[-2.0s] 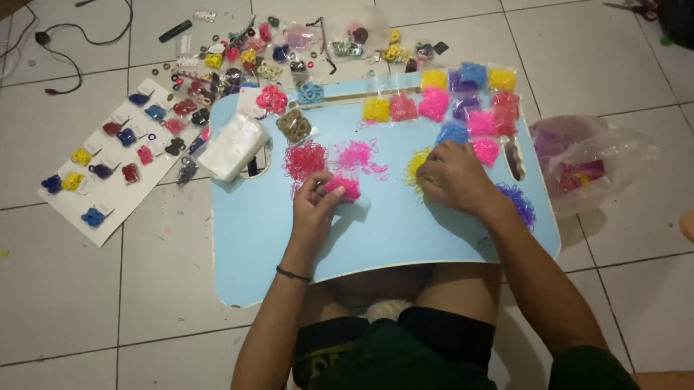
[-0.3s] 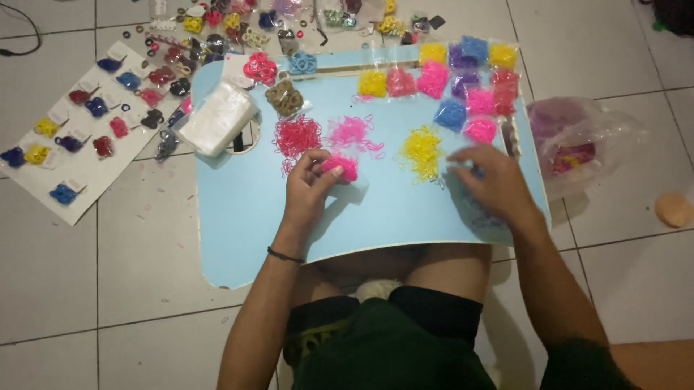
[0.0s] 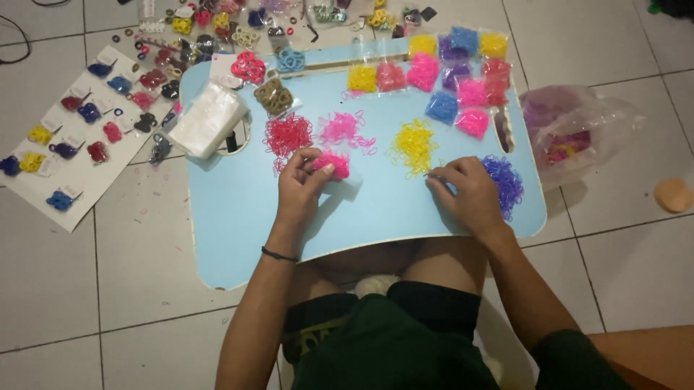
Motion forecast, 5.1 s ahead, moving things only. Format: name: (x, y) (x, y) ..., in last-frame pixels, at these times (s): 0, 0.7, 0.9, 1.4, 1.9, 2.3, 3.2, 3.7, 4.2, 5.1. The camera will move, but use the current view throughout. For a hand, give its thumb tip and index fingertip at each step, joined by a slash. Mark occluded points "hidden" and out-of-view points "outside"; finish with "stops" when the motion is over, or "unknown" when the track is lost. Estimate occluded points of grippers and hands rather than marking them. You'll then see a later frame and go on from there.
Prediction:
right hand: (439, 181)/(438, 173) (438, 182)/(436, 179) (445, 195)/(445, 192) (442, 205)/(440, 193) (446, 203)/(442, 193) (452, 192)/(452, 186) (466, 182)/(466, 171) (462, 195)/(459, 187) (387, 167)/(382, 150) (356, 121)/(354, 116)

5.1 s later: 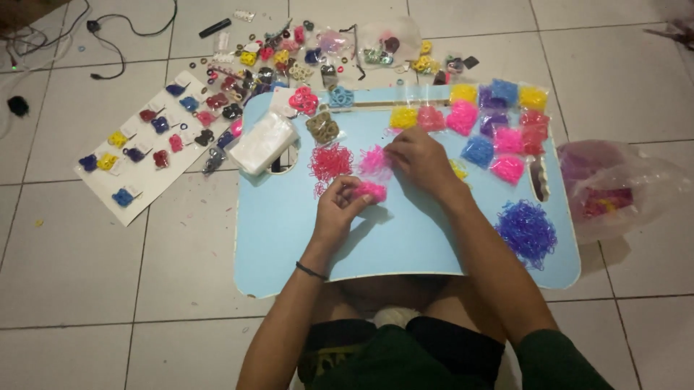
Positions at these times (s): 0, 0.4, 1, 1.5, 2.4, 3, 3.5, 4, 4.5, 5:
small clear bag of pink rubber bands: (371, 192) (372, 191) (371, 192) (374, 191) (375, 196) (378, 194) (375, 195) (374, 199) (378, 200) (386, 202)
left hand: (370, 198)/(361, 183) (374, 198)/(364, 185) (373, 197)/(362, 184) (375, 199)/(364, 186) (381, 199)/(373, 177) (383, 202)/(379, 179) (383, 200)/(379, 181) (378, 197)/(374, 179) (383, 203)/(378, 181) (384, 205)/(384, 186)
right hand: (391, 154)/(391, 149) (399, 146)/(397, 142) (386, 162)/(386, 153) (396, 142)/(394, 138) (372, 174)/(383, 184) (371, 182)/(370, 170) (381, 188)/(391, 189) (371, 198)/(376, 199) (374, 195)/(371, 192) (375, 209)/(377, 204)

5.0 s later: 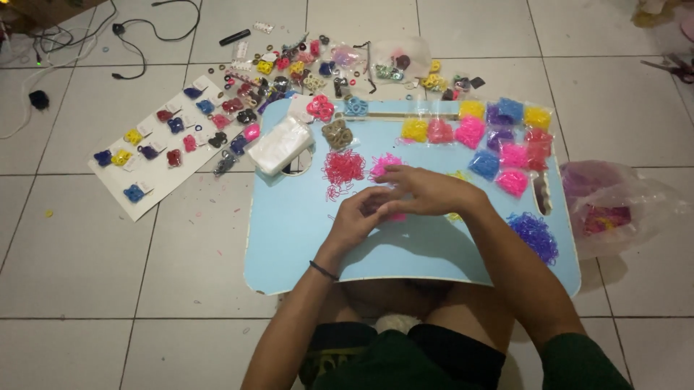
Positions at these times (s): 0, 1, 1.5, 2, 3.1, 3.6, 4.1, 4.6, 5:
small clear bag of pink rubber bands: (393, 208) (381, 198) (382, 200) (380, 197) (378, 198) (377, 199) stops
right hand: (384, 211)/(385, 208) (395, 189)/(398, 193) (394, 206)/(397, 209) (394, 200)/(401, 204) (399, 172)/(401, 164) (419, 148)/(417, 144) (398, 174)/(396, 179) (383, 200)/(384, 200) (387, 191)/(388, 192)

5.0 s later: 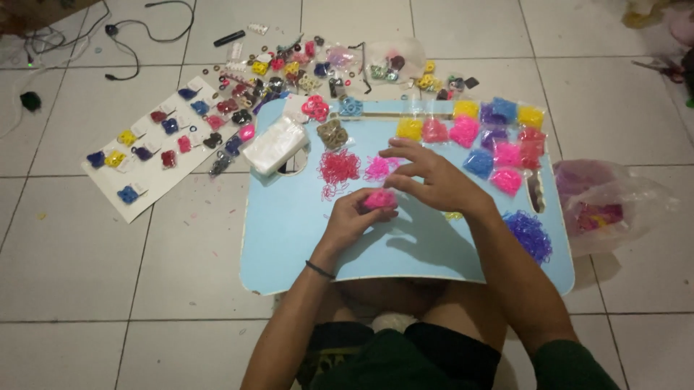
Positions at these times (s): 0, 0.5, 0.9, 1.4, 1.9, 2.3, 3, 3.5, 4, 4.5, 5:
small clear bag of pink rubber bands: (380, 200) (380, 200) (380, 197) (381, 200) (377, 207) (374, 227) (374, 235) (373, 237) (370, 232) stops
left hand: (392, 214)/(391, 194) (395, 217)/(391, 197) (390, 213)/(389, 195) (394, 218)/(393, 197) (385, 218)/(379, 207) (375, 227)/(368, 208) (374, 235)/(368, 217) (373, 233)/(366, 216) (370, 229)/(364, 212) (371, 229)/(363, 211) (367, 226)/(359, 209)
right hand: (385, 189)/(386, 191) (389, 192)/(396, 199) (393, 201)/(399, 205) (390, 200)/(389, 194) (391, 196)/(388, 206) (395, 209)/(385, 219) (399, 222)/(383, 226) (399, 220)/(385, 227) (394, 226)/(384, 231) (391, 230)/(383, 231) (409, 206)/(394, 212)

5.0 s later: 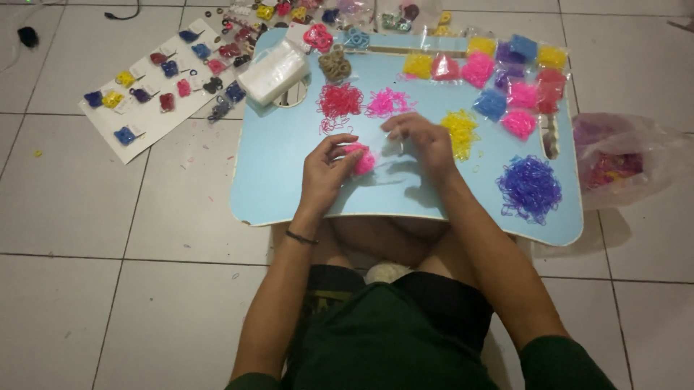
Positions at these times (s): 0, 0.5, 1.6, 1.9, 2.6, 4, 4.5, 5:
small clear bag of pink rubber bands: (360, 158) (348, 158) (350, 80) (350, 83) (358, 90) (365, 95) stops
left hand: (360, 155)/(353, 138) (350, 152)/(340, 137) (352, 78)/(347, 59) (358, 82)/(353, 63) (361, 88)/(359, 67) (370, 94)/(370, 68) (367, 94)/(365, 68) (365, 98)/(364, 68)
right hand: (406, 129)/(390, 141) (373, 96)/(380, 90) (396, 81)/(399, 77) (408, 70)/(413, 64) (394, 80)/(380, 86) (397, 82)/(375, 94) (388, 88)/(374, 97) (374, 100)/(372, 99)

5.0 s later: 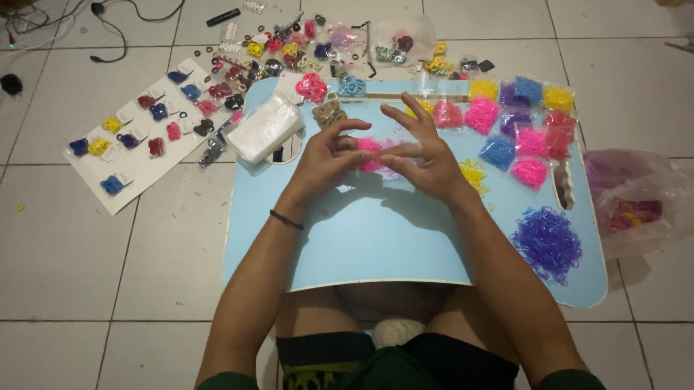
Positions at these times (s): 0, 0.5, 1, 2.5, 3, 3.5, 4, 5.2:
small clear bag of pink rubber bands: (368, 155) (353, 141) (355, 140) (368, 156) (369, 155) (368, 156) (358, 147) (361, 152)
left hand: (368, 156)/(366, 125) (359, 143)/(352, 118) (359, 144)/(353, 120) (369, 162)/(370, 136) (370, 160)/(370, 134) (370, 161)/(370, 134) (361, 145)/(357, 118) (364, 154)/(360, 125)
right hand: (379, 163)/(376, 161) (407, 133)/(409, 126) (402, 145)/(405, 138) (410, 141)/(381, 151) (403, 148)/(379, 165) (409, 150)/(379, 158) (405, 145)/(410, 140) (403, 143)/(381, 147)

